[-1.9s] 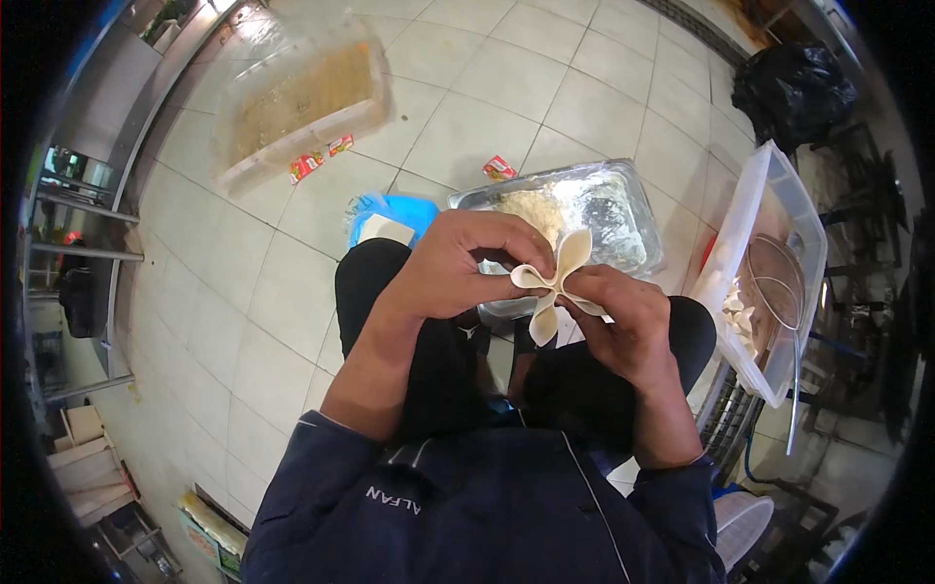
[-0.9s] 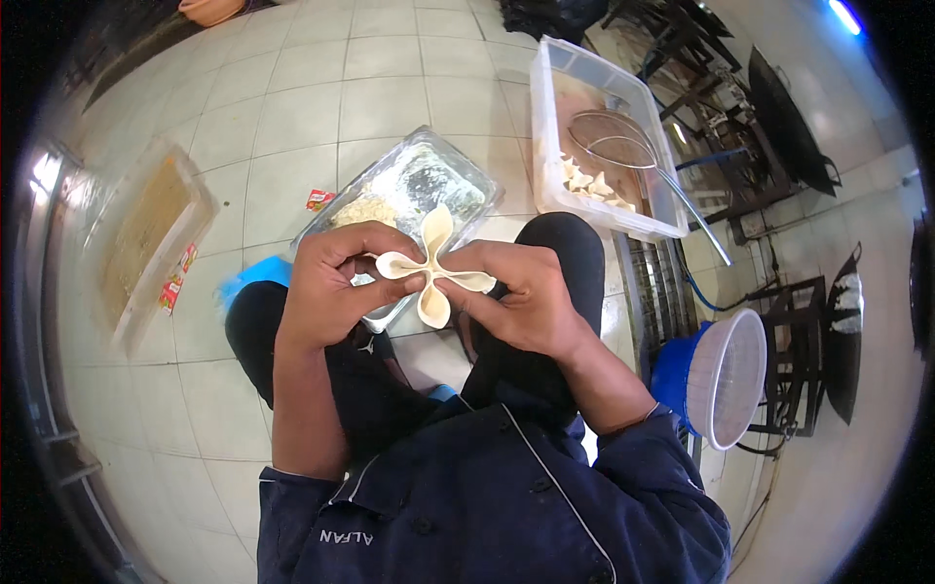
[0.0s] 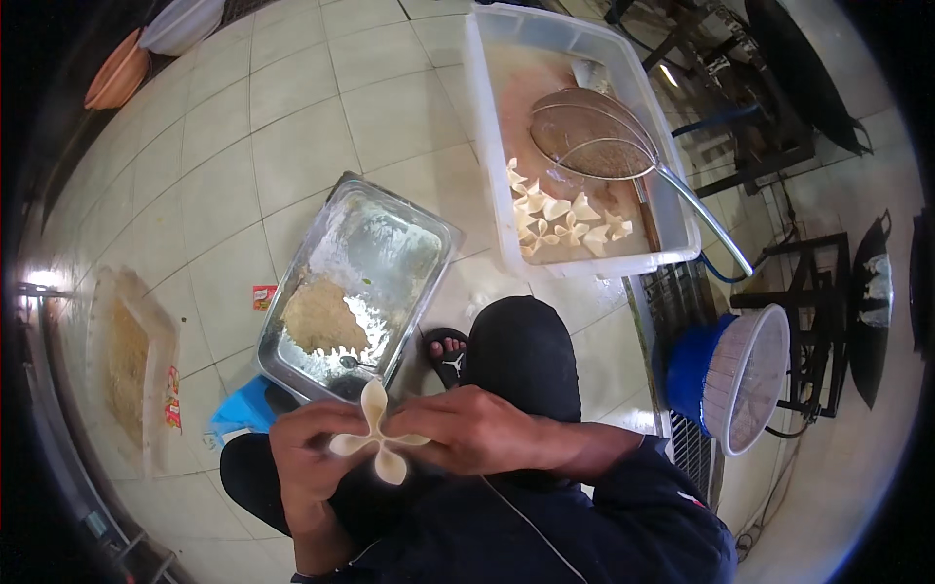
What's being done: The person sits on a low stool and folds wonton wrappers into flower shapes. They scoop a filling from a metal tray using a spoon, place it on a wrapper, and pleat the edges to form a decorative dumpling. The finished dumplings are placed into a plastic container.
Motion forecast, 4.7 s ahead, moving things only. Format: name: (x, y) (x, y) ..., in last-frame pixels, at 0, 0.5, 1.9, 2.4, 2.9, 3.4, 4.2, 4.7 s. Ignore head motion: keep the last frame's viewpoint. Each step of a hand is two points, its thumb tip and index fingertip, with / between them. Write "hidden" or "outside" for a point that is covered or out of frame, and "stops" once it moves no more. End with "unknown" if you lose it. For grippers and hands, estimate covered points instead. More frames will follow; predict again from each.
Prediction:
flower-shaped dumpling: (377, 437) (582, 216) hidden hidden hidden hidden hidden hidden
square wonton wrapper: hidden hidden (245, 435) (252, 429) (176, 496) (121, 454) (133, 440) (141, 430)
metal spoon: (355, 364) (355, 364) (355, 364) (355, 364) (355, 364) (358, 353) (362, 335) (357, 370)
left hand: (376, 448)/(359, 424) (310, 429)/(288, 393) (268, 447)/(259, 449) (258, 447)/(259, 448) (187, 542)/(169, 515) (133, 508)/(104, 473) unknown
right hand: (403, 451)/(391, 428) (585, 236)/(581, 213) (368, 324)/(371, 315) (380, 322)/(389, 313) (360, 337)/(369, 323) (367, 358)/(371, 345) (388, 331)/(383, 326) (377, 350)/(370, 353)

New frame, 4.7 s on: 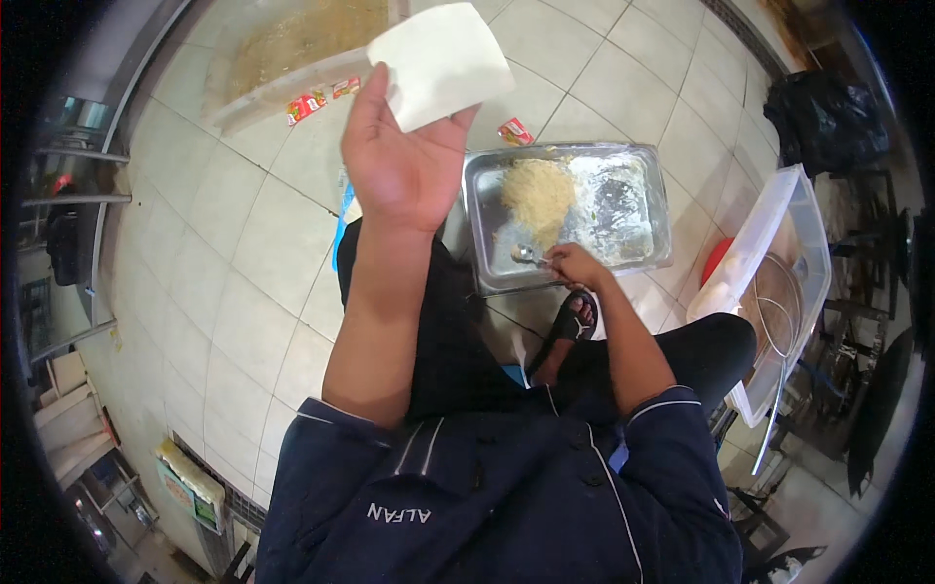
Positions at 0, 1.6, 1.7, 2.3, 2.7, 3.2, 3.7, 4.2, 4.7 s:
square wonton wrapper: (441, 66) (576, 142) (578, 141) (564, 136) (591, 149) (592, 150) (543, 129) (583, 182) (617, 178)
metal spoon: (530, 257) (612, 147) (617, 149) (616, 157) (626, 155) (664, 135) (572, 239) hidden hidden
left hand: (370, 71)/(416, 34) (552, 138)/(581, 130) (554, 140)/(586, 131) (528, 130)/(563, 121) (568, 146)/(591, 137) (561, 140)/(591, 131) (506, 113)/(530, 104) (564, 169)/(572, 162) (620, 208)/(598, 167)
right hand: (556, 262)/(544, 257) (647, 208)/(639, 168) (647, 208)/(639, 163) (650, 212)/(638, 178) (653, 207)/(645, 175) (680, 182)/(677, 159) (578, 236)/(576, 237) (609, 192)/(604, 198) (632, 180)/(619, 190)

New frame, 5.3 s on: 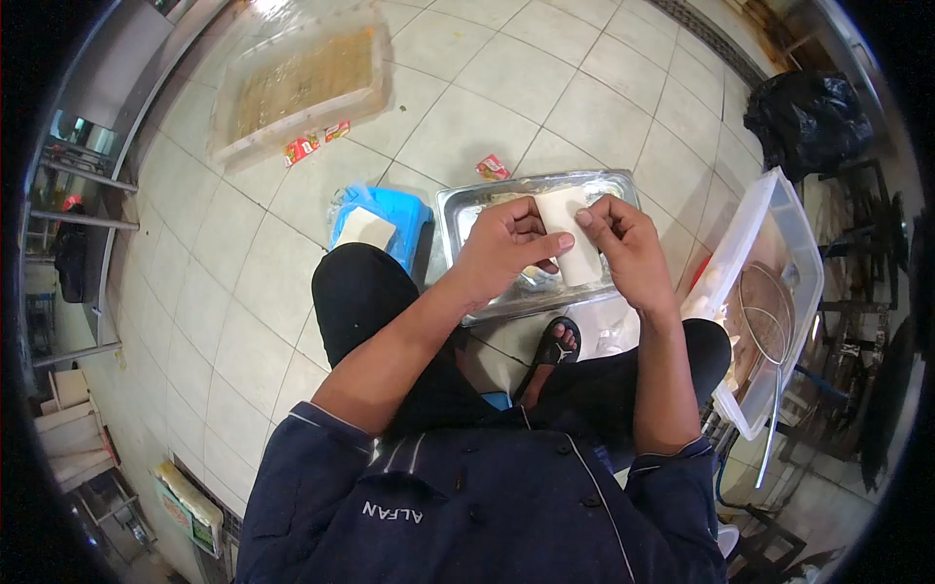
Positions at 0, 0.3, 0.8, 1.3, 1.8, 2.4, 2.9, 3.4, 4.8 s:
square wonton wrapper: (570, 235) (542, 192) (548, 199) (581, 173) hidden hidden hidden hidden outside
left hand: (566, 236)/(564, 211) (536, 196)/(532, 173) (547, 204)/(545, 178) (572, 184)/(565, 170) (533, 132)/(511, 122) (484, 133)/(475, 137) (475, 305)/(481, 280) (305, 485)/(280, 464) outside
right hand: (582, 214)/(588, 228) (586, 222)/(592, 230) (593, 217)/(597, 223) (626, 201)/(625, 184) (556, 143)/(554, 121) (476, 215)/(477, 177) unknown

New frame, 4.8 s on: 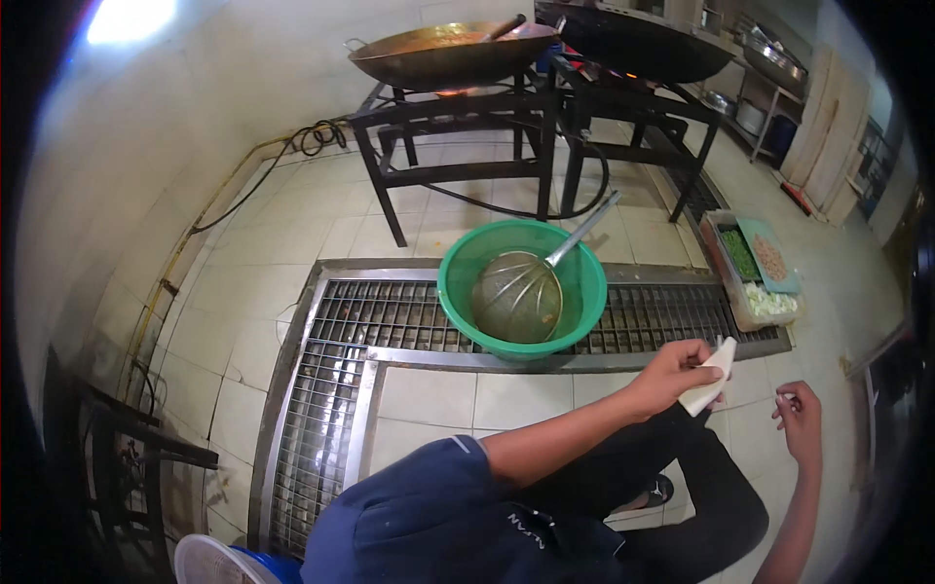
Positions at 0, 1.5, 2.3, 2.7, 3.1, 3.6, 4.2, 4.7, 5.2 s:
square wonton wrapper: (709, 378) (503, 250) (505, 249) (507, 248) (509, 249) stops
left hand: (716, 370)/(707, 370) (506, 241)/(504, 248) (508, 241)/(505, 247) (508, 242)/(507, 246) (511, 241)/(510, 246) stops
right hand: (779, 400)/(780, 394) (581, 139)/(590, 134) (587, 138)/(583, 135) stops

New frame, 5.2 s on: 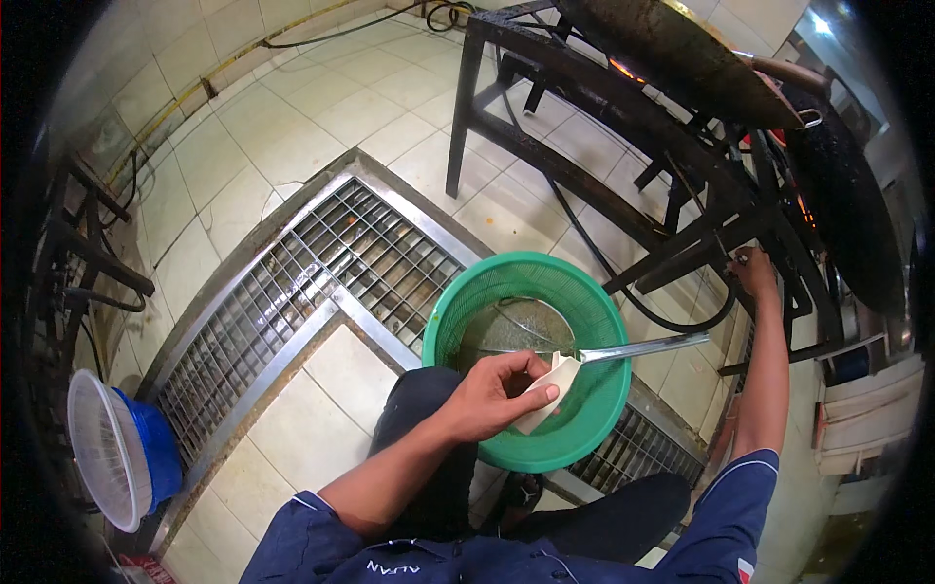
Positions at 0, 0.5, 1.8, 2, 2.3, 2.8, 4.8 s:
square wonton wrapper: (548, 394) (546, 417) (488, 491) (460, 543) outside outside hidden
left hand: (554, 391)/(549, 387) (553, 419)/(549, 415) (493, 499)/(497, 483) (461, 551)/(470, 534) outside unknown
right hand: (732, 267)/(739, 254) (745, 281)/(760, 262) (693, 533)/(684, 525) outside outside unknown

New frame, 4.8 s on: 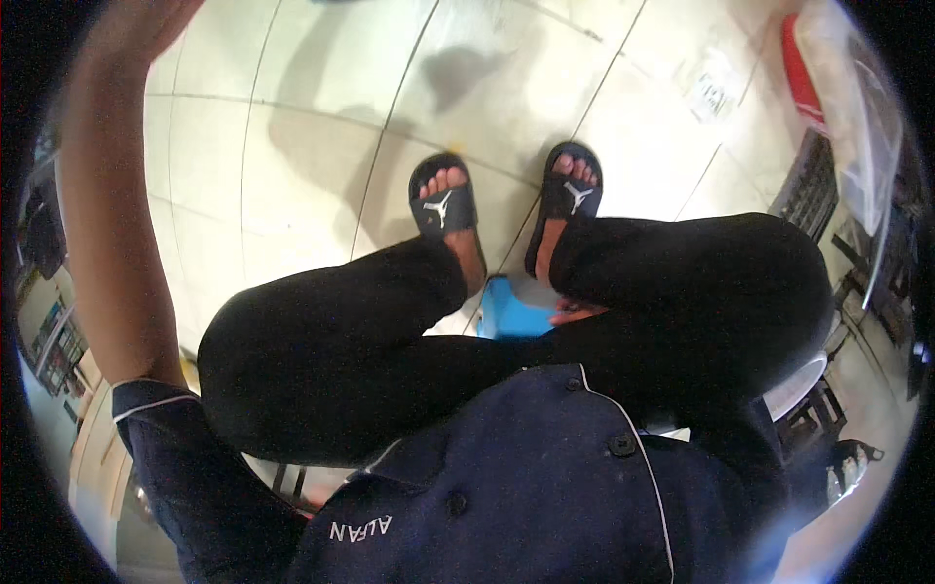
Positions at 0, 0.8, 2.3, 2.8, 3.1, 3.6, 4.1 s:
right hand: (621, 231)/(625, 241) (736, 152)/(731, 157) unknown

